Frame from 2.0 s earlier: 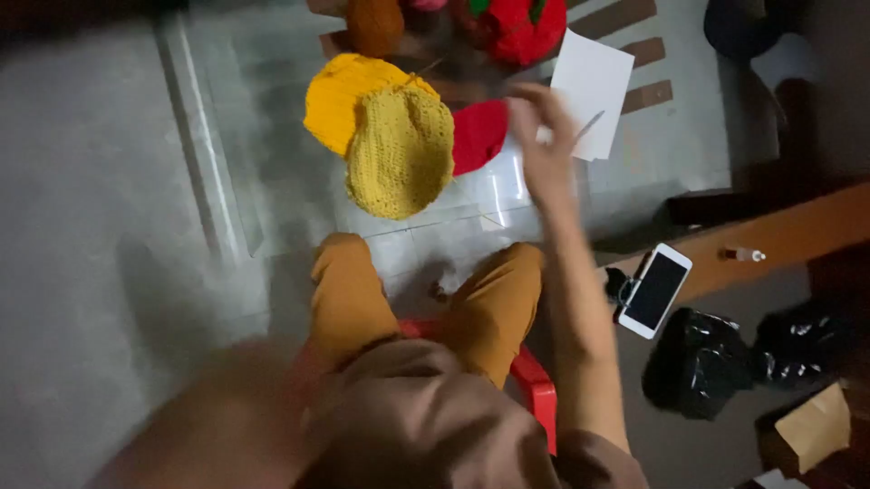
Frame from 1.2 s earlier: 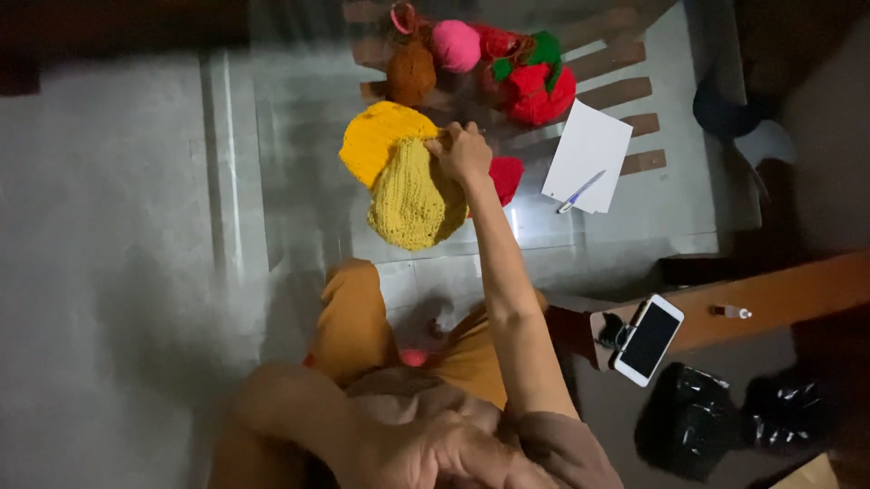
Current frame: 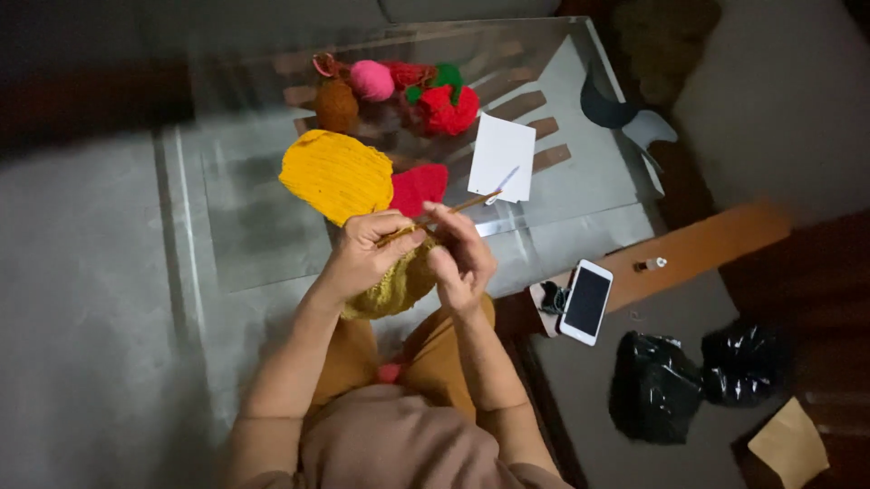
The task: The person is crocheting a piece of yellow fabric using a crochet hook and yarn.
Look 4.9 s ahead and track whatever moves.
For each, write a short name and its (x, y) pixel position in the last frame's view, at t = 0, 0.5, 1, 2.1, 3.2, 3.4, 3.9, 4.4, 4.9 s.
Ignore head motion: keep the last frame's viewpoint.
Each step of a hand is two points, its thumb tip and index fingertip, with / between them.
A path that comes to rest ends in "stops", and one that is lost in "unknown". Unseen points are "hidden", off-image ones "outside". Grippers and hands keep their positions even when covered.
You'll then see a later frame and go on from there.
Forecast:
mustard-yellow crochet piece: (398, 281) (420, 299) (426, 297) (429, 306) (418, 292) (412, 315) (411, 309) (411, 311) (415, 298)
orange crochet hook: (446, 215) (470, 236) (469, 238) (464, 254) (469, 284) (452, 277) (488, 283) (479, 292) (486, 277)
left hand: (423, 233)/(417, 246) (444, 246)/(445, 253) (412, 267)/(418, 268) (419, 294)/(393, 188) (424, 290)/(381, 199) (442, 303)/(404, 204) (435, 293)/(405, 206) (436, 290)/(409, 199) (431, 287)/(415, 210)
right hand: (433, 239)/(438, 207) (452, 234)/(488, 223) (464, 235)/(471, 229) (466, 251)/(466, 249) (475, 292)/(474, 273) (447, 289)/(453, 288) (479, 282)/(486, 280) (455, 283)/(459, 282) (478, 275)/(481, 273)

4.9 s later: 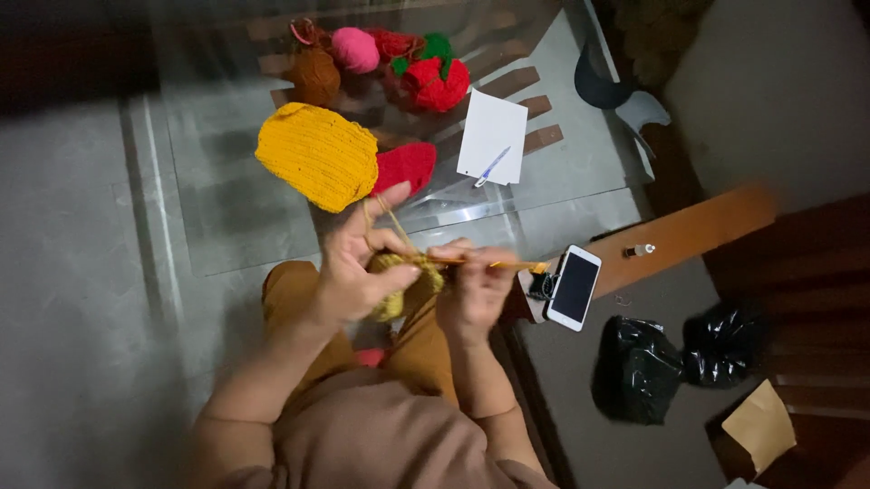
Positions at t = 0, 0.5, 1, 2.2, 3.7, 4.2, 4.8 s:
mustard-yellow crochet piece: (402, 285) (389, 304) (391, 281) (396, 290) (410, 277) (431, 259) (395, 288)
orange crochet hook: (478, 264) (459, 270) (466, 246) (479, 228) (481, 272) (482, 274) (510, 254)
left hand: (420, 273)/(403, 189) (420, 275)/(409, 191) (417, 252)/(411, 184) (412, 258)/(412, 187) (414, 232)/(410, 226) (452, 275)/(378, 152) (425, 258)/(408, 151)
right hand: (470, 260)/(473, 258) (439, 259)/(446, 261) (461, 240)/(461, 243) (477, 226)/(483, 225) (462, 265)/(477, 265) (478, 270)/(487, 269) (516, 254)/(514, 251)

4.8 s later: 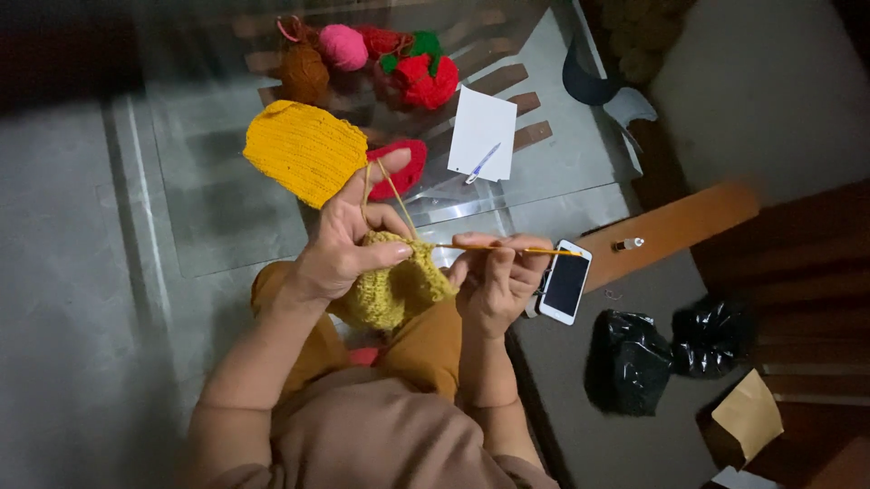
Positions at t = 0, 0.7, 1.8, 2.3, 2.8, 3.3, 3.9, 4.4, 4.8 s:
mustard-yellow crochet piece: (389, 284) (390, 298) (412, 265) (383, 301) (423, 262) (402, 299) (389, 294) (414, 271) (392, 299)
orange crochet hook: (503, 249) (492, 267) (470, 267) (490, 245) (450, 263) (491, 275) (502, 268) (471, 265) (468, 272)
left hand: (419, 253)/(400, 147) (406, 256)/(420, 180) (430, 262)/(414, 185) (405, 282)/(410, 189) (430, 277)/(404, 178) (429, 273)/(409, 183) (411, 260)/(405, 163) (432, 270)/(414, 185) (423, 268)/(426, 182)
right hand: (509, 248)/(507, 245) (481, 263)/(486, 261) (448, 257)/(460, 250) (492, 242)/(487, 240) (440, 269)/(447, 275) (483, 249)/(482, 256) (482, 262)/(487, 260) (449, 253)/(460, 255) (451, 268)/(462, 269)

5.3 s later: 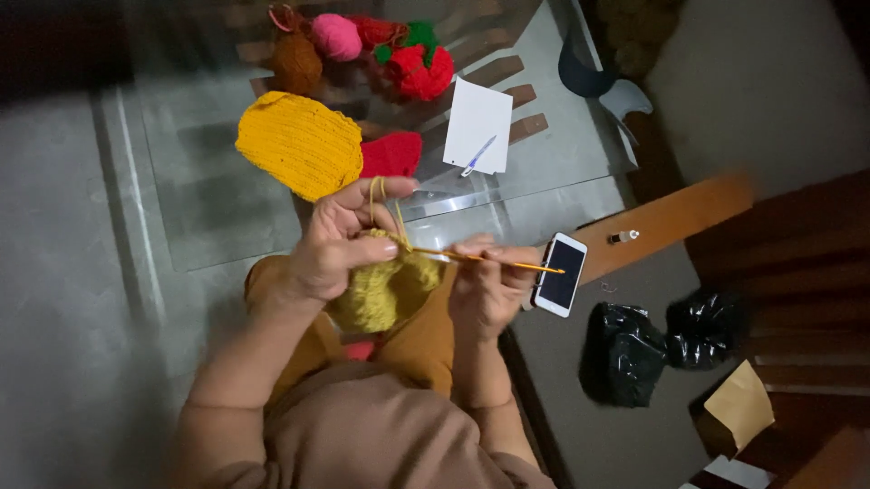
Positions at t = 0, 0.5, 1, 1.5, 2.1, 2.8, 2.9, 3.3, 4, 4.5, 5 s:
mustard-yellow crochet piece: (383, 285) (411, 271) (412, 273) (392, 294) (407, 282) (408, 270) (408, 272) (417, 255) (396, 277) (414, 272) (420, 273)
orange crochet hook: (489, 261) (468, 248) (485, 262) (488, 241) (503, 257) (504, 261) (501, 246) (444, 257) (496, 259) (461, 273) (459, 254)
left hand: (403, 253)/(412, 184) (436, 256)/(409, 181) (426, 277)/(424, 200) (416, 274)/(443, 202) (414, 276)/(426, 195) (408, 257)/(404, 193) (408, 254)/(406, 192) (421, 260)/(402, 191) (417, 263)/(415, 213) (428, 258)/(409, 188) (439, 263)/(413, 188)
right hand: (479, 256)/(484, 261) (453, 242)/(463, 243) (472, 267)/(486, 261) (496, 238)/(490, 238) (488, 256)/(491, 255) (497, 253)/(497, 256) (501, 245)/(500, 248) (425, 254)/(436, 258) (495, 260)/(493, 259) (447, 271)/(453, 273) (452, 263)/(462, 260)

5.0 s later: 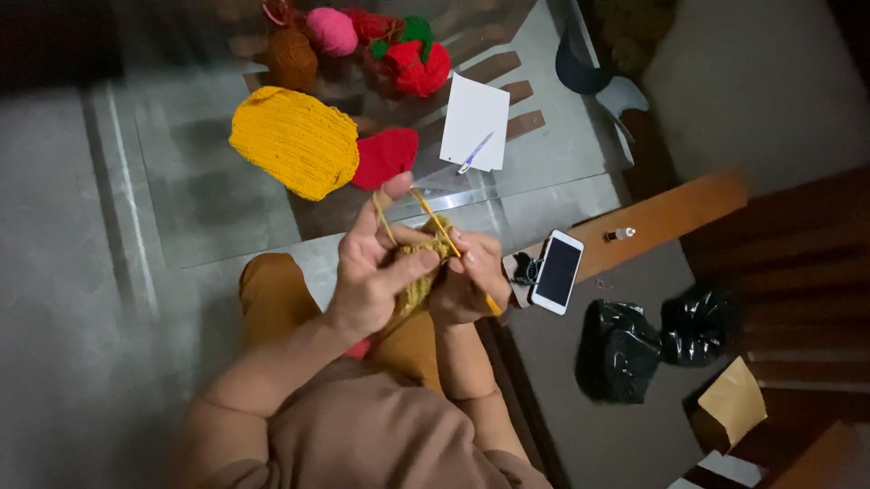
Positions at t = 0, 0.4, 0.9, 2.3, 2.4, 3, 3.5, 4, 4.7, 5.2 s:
mustard-yellow crochet piece: (417, 272) (389, 277) (403, 294) (395, 285) (399, 283) (419, 259) (390, 291) (419, 254) (408, 271) (401, 269)
orange crochet hook: (457, 253) (508, 276) (496, 249) (497, 250) (503, 256) (462, 279) (482, 247) (444, 264) (480, 256) (476, 266)
left hand: (437, 262)/(410, 186) (395, 250)/(397, 197) (414, 241)/(418, 223) (414, 255)/(415, 159) (410, 254)/(415, 163) (421, 280)/(407, 185) (408, 270)/(404, 190) (426, 273)/(397, 184) (434, 274)/(417, 190) (426, 273)/(417, 187)
right hand: (450, 262)/(460, 258) (505, 275)/(503, 273) (493, 242)/(483, 250) (506, 249)/(504, 247) (508, 253)/(505, 251) (444, 259)/(450, 264) (495, 241)/(489, 244) (431, 272)/(447, 283) (468, 252)/(476, 254) (463, 262)/(472, 261)

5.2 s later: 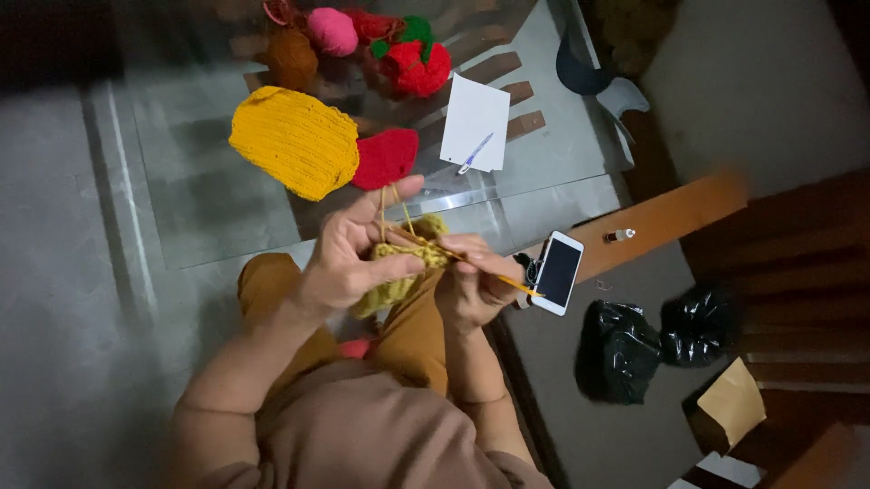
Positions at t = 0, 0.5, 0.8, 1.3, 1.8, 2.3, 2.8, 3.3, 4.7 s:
mustard-yellow crochet piece: (401, 269) (389, 269) (400, 274) (396, 291) (393, 294) (405, 297) (393, 326) (395, 338) (421, 284)
orange crochet hook: (476, 266) (486, 257) (486, 254) (477, 262) (497, 255) (487, 249) (489, 265) (489, 283) (521, 259)
left hand: (426, 274)/(417, 187) (413, 255)/(408, 202) (427, 259)/(412, 196) (428, 263)/(409, 170) (407, 237)/(411, 249) (369, 262)/(345, 280) (401, 274)/(377, 188) (386, 308)/(414, 213) (434, 262)/(444, 169)
right hand: (463, 262)/(472, 261) (473, 253)/(479, 254) (473, 246)/(480, 254) (468, 260)/(476, 259) (505, 252)/(494, 251) (500, 245)/(495, 245) (500, 263)/(494, 262) (496, 279)/(493, 278) (525, 259)/(523, 255)

